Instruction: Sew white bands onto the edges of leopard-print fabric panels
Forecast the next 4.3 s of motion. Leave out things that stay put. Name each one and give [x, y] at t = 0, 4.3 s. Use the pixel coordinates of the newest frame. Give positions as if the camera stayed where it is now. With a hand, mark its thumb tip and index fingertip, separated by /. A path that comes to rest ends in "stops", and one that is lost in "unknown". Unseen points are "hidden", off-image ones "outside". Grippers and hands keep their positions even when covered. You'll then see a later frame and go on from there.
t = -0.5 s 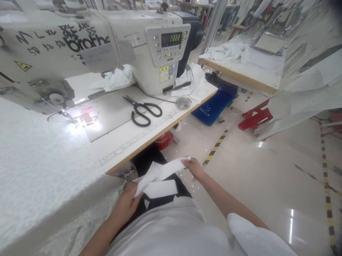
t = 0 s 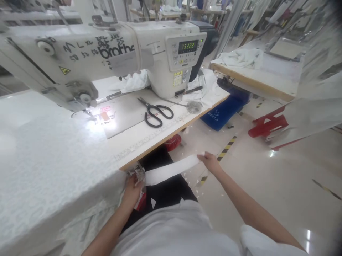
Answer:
white fabric band: [172, 169] [103, 160]
leopard-print fabric panel: [67, 167] [47, 185]
left hand: [143, 178]/[142, 173] [90, 140]/[94, 131]

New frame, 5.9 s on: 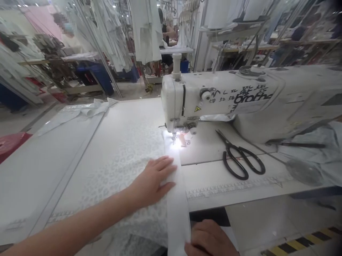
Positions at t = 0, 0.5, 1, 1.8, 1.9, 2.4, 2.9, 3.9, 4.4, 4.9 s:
white fabric band: [177, 196] [173, 171] [174, 167] [179, 197] [180, 195] [183, 200] [183, 199] [173, 168] [173, 149] [166, 130]
leopard-print fabric panel: [131, 181] [133, 177] [134, 172] [134, 178] [136, 181] [137, 185] [138, 185] [135, 160] [134, 148] [134, 132]
left hand: [172, 182]/[178, 168] [171, 154]/[174, 144] unknown
right hand: [193, 253]/[187, 250] [186, 189]/[180, 198] [185, 166]/[174, 159] outside outside outside outside [190, 220]/[186, 230] [182, 173]/[179, 182] [179, 151]/[176, 156]

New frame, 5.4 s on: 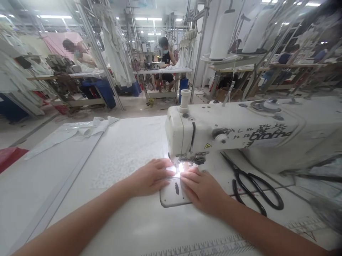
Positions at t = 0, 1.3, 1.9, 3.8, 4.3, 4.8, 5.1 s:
white fabric band: [169, 156] [121, 186] [114, 185] [91, 190] outside outside outside
leopard-print fabric panel: [134, 155] [128, 231] [129, 239] [104, 250] outside outside outside
black scissors: [251, 183] [251, 183] [251, 183] outside outside outside outside
left hand: [170, 182]/[179, 176] [134, 245]/[136, 228] [178, 200]/[183, 184] [175, 181]/[170, 185] outside outside outside
right hand: [186, 186]/[178, 179] [186, 200]/[178, 184] [191, 200]/[184, 185] outside outside outside outside

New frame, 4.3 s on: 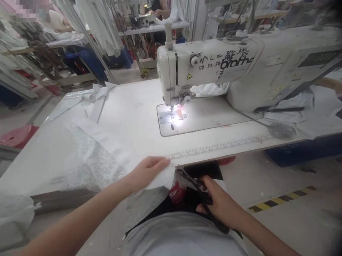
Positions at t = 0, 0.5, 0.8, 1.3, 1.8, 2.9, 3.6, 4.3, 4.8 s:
white fabric band: [115, 147] [109, 155] [113, 156] [119, 155] [116, 156] [111, 152] [116, 156] [114, 165] [110, 180]
leopard-print fabric panel: [107, 165] [94, 177] [98, 176] [103, 175] [102, 174] [91, 167] [95, 171] [102, 190] [101, 209]
black scissors: [202, 194] [191, 200] [194, 200] [199, 200] [192, 196] [221, 126] stops
left hand: [171, 162]/[168, 175] [168, 177]/[171, 181] [172, 180]/[176, 181] [164, 168]/[162, 174] [165, 167]/[163, 170] [161, 155]/[163, 151] [177, 181]/[176, 178] [172, 191]/[169, 194] [168, 224]/[177, 215]
right hand: [203, 206]/[198, 188] [190, 210]/[191, 199] [193, 210]/[200, 209] [198, 210]/[206, 208] [189, 206]/[198, 201] [187, 165]/[180, 152] [179, 178]/[184, 177] [180, 170]/[189, 186] [183, 210]/[171, 216]

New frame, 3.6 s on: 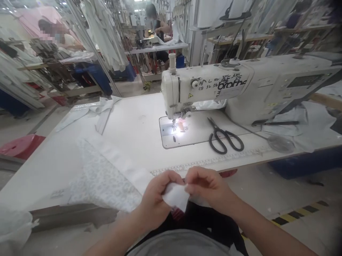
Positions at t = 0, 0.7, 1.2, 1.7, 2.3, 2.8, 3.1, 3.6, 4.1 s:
white fabric band: [126, 168] [122, 177] [118, 192] [163, 249] hidden hidden hidden hidden hidden
white fabric band: [217, 202] [217, 202] [217, 202] [217, 202] [217, 202] [217, 202] [217, 202] [195, 196] [196, 198]
leopard-print fabric panel: [107, 183] [112, 203] [111, 222] [146, 233] [143, 237] [126, 188] [145, 179] [152, 172] [156, 159]
left hand: [183, 195]/[182, 191] [178, 205]/[175, 207] [175, 240]/[183, 230] [117, 224]/[119, 215] [127, 230]/[135, 229] [135, 134]/[129, 122] [146, 167]/[152, 154] [169, 153]/[171, 141] [175, 174]/[178, 176]
right hand: [184, 191]/[189, 190] [184, 183]/[194, 200] [190, 225]/[178, 231] [190, 211]/[182, 214] [164, 203]/[173, 211] [161, 218]/[164, 225] [186, 208]/[185, 215] [202, 192]/[201, 202] [205, 198]/[209, 202]

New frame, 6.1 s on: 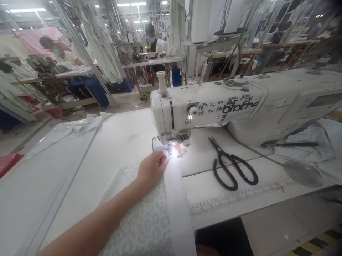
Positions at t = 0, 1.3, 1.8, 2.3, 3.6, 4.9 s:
white fabric band: [177, 206] [177, 202] [177, 203] [179, 204] [186, 215] [170, 192]
leopard-print fabric panel: [144, 217] [142, 209] [144, 209] [140, 208] [149, 215] [130, 206]
left hand: [166, 159]/[166, 163] [171, 171]/[172, 157] [171, 169]/[171, 154] [174, 186]/[174, 169] [168, 197]/[171, 179] [164, 153]/[162, 146]

